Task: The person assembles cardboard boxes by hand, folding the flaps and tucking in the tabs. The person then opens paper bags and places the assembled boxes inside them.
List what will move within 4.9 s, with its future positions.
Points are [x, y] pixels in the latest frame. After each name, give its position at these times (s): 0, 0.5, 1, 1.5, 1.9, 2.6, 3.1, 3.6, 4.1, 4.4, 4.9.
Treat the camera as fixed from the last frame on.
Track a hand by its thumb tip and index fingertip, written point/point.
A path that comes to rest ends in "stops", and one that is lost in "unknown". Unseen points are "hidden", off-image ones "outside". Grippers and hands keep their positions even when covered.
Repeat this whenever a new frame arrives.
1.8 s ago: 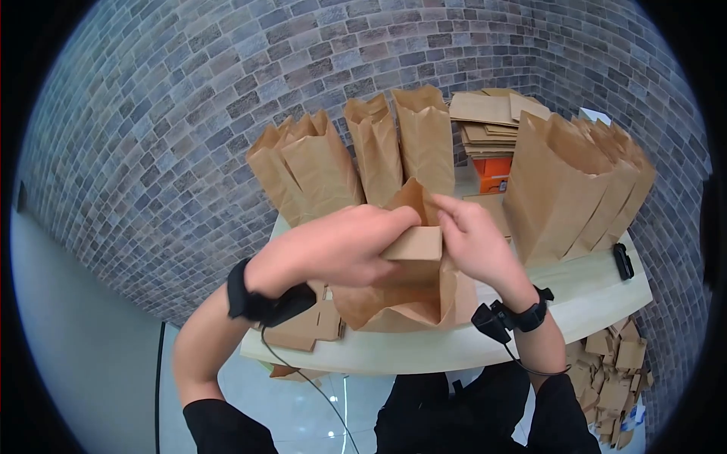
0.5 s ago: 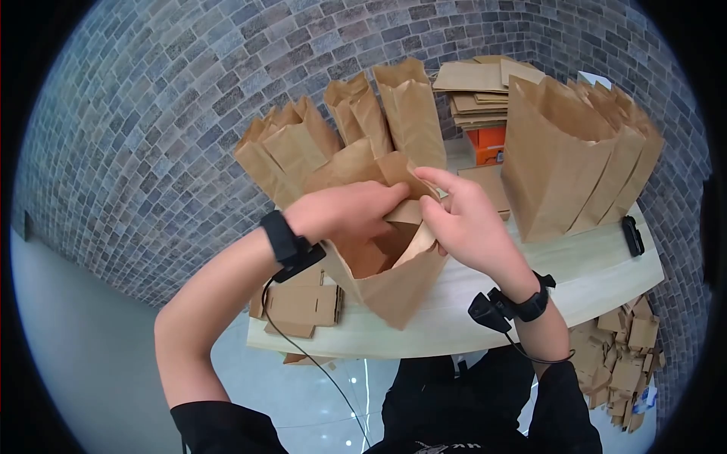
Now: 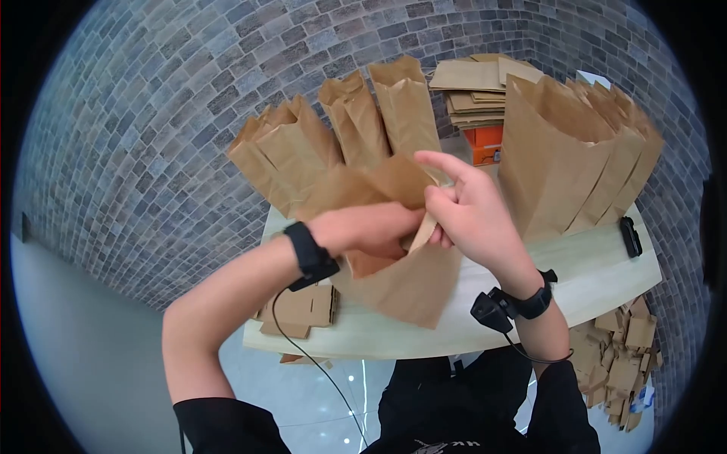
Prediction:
open brown paper bag: [392, 255] [399, 253] [368, 226] [368, 226] [368, 226] [370, 228] [373, 230] [390, 224] [479, 187] [480, 184] [492, 161]
assembled cardboard box: [412, 232] [431, 231] [409, 220] [374, 202] hidden hidden hidden hidden hidden hidden hidden
assembled cardboard box: [478, 189] [478, 189] [478, 189] [473, 192] [494, 184] [321, 162] [376, 189] [405, 204] hidden hidden hidden
left hand: [404, 259]/[439, 241] [436, 223]/[438, 219] [381, 211]/[382, 198] [352, 188]/[354, 167] [394, 166]/[414, 73] [302, 165]/[307, 121] [373, 223]/[373, 219] [322, 155]/[309, 142] [413, 134]/[414, 110] [422, 120]/[422, 100] [246, 257]/[245, 259]
right hand: [427, 192]/[416, 162] [462, 190]/[451, 163] [465, 221]/[483, 198] [470, 217]/[491, 193] [572, 221]/[518, 196] [398, 157]/[409, 149] [417, 166]/[412, 172] [448, 160]/[444, 162] [530, 113]/[521, 109] [495, 182]/[484, 170] [451, 266]/[448, 245]

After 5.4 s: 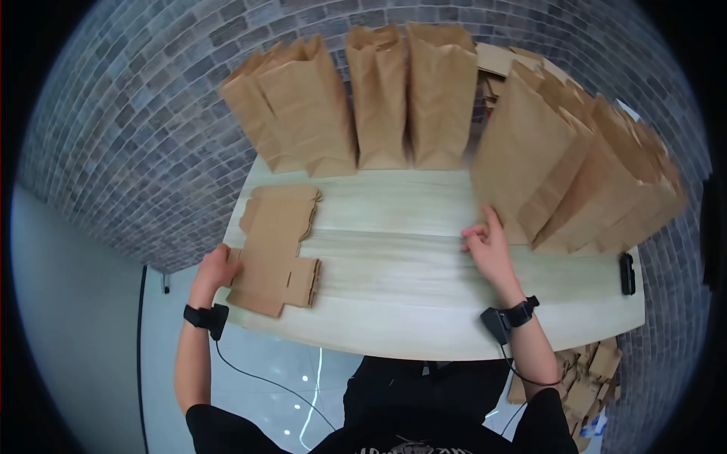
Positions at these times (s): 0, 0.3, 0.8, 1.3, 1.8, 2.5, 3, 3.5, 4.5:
fold-up cardboard mailer box: [274, 250] [281, 247] [303, 253] [418, 245] [425, 233] [434, 256] [429, 266] [432, 283] [411, 262]
left hand: [238, 264]/[227, 254] [234, 265]/[226, 261] [256, 257]/[258, 244] [384, 249]/[372, 237] [399, 260]/[392, 228] [370, 231]/[382, 221] [389, 260]/[391, 228] [395, 257]/[400, 241] [370, 234]/[382, 223]
right hand: [472, 236]/[477, 210] [457, 262]/[450, 257] [428, 278]/[418, 270] [454, 269]/[441, 238] [461, 266]/[456, 231] [482, 249]/[473, 228] [474, 254]/[472, 244] [472, 259]/[467, 260] [448, 304]/[451, 224]

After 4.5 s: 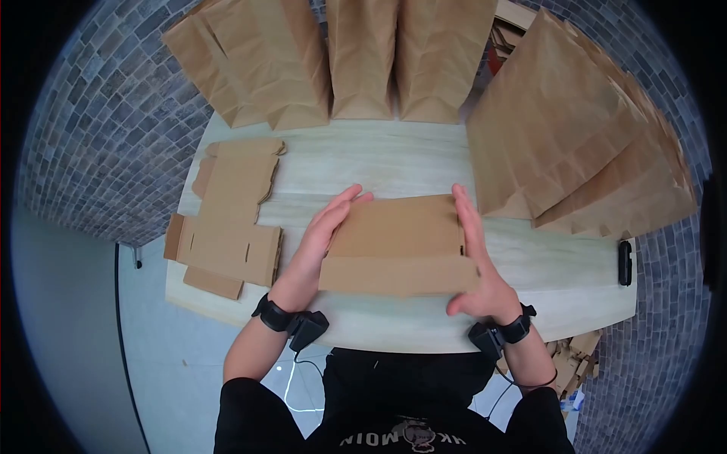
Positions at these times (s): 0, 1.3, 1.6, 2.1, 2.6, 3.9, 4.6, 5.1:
fold-up cardboard mailer box: [400, 244] [418, 237] [414, 232] [417, 234] [426, 229] [419, 218] [423, 224] [417, 224]
left hand: [344, 203]/[361, 187] [380, 249]/[379, 196] [374, 244]/[368, 190] [379, 241]/[375, 188] [384, 255]/[377, 190] [377, 233]/[364, 190] [383, 242]/[353, 184] [376, 236]/[360, 185]
right hand: [452, 309]/[457, 196] [472, 222]/[452, 199] [461, 225]/[455, 184] [474, 218]/[450, 192] [485, 207]/[457, 192] [469, 234]/[482, 178] [482, 226]/[487, 180] [481, 225]/[475, 187]

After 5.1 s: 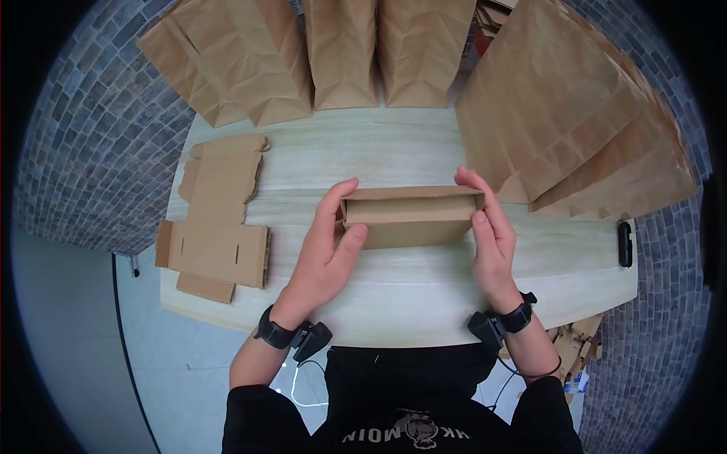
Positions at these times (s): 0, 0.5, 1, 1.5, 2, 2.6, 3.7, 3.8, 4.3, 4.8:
fold-up cardboard mailer box: [409, 215] [409, 212] [408, 221] [408, 230] [387, 237] [424, 162] [438, 139] stops
left hand: [366, 231]/[346, 178] [353, 220]/[356, 194] [360, 233]/[355, 218] [359, 245]/[352, 235] [314, 212]/[332, 198] [391, 253]/[393, 251] [170, 244]/[159, 243] [168, 242]/[157, 242] [167, 242]/[157, 235] [141, 247]/[137, 247]
right hand: [477, 213]/[468, 173] [463, 225]/[455, 185] [466, 240]/[460, 208] [462, 254]/[451, 235] [447, 305]/[433, 311] [465, 297]/[456, 295] [418, 204]/[409, 173] [408, 222]/[400, 190] [383, 249]/[372, 247] [384, 251]/[372, 249]

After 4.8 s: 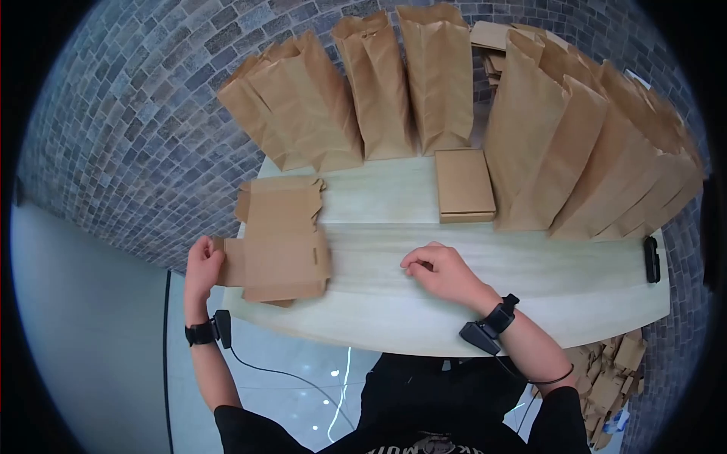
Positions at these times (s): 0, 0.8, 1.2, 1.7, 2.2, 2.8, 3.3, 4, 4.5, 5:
fold-up cardboard mailer box: [279, 242] [371, 262] [387, 240] [409, 229] [423, 216] [441, 255] [436, 265] [434, 263] [430, 264] [431, 269]
left hand: [216, 254]/[213, 253] [314, 255]/[312, 223] [350, 252]/[346, 228] [373, 243]/[369, 217] [393, 234]/[377, 196] [375, 234]/[387, 222] [386, 231]/[401, 223] [376, 217]/[391, 209] [379, 222]/[390, 205] [384, 223]/[393, 217]
right hand: [414, 268]/[405, 267] [458, 246]/[443, 252] [480, 229]/[469, 231] [464, 244]/[453, 212] [470, 247]/[464, 200] [492, 228]/[483, 191] [481, 235]/[471, 216] [480, 227]/[469, 209] [474, 221]/[467, 214] [474, 216]/[460, 216]

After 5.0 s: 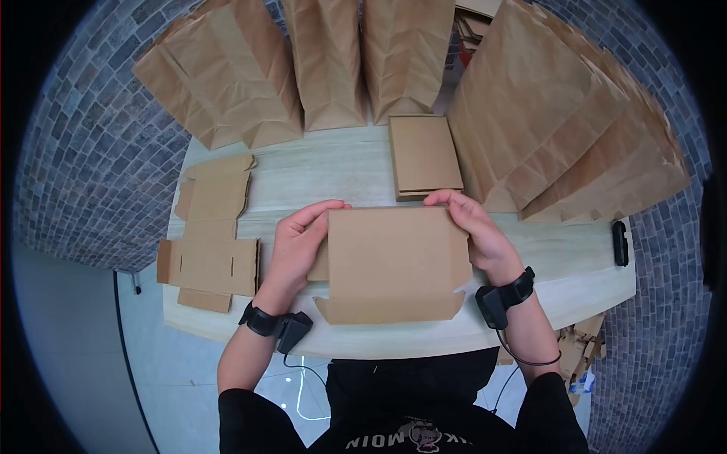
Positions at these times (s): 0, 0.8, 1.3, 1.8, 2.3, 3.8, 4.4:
fold-up cardboard mailer box: [391, 261] [387, 258] [388, 258] [397, 270] [386, 265] [399, 254] [382, 243]
left hand: [333, 214]/[343, 204] [325, 212]/[338, 210] [333, 214]/[344, 211] [360, 240]/[361, 202] [348, 235]/[350, 196] [367, 296]/[373, 230] [317, 264]/[309, 177]
right hand: [447, 205]/[428, 202] [454, 223]/[424, 197] [428, 226]/[414, 202] [442, 217]/[418, 198] [422, 223]/[419, 187] [449, 204]/[422, 190] [436, 223]/[417, 193]

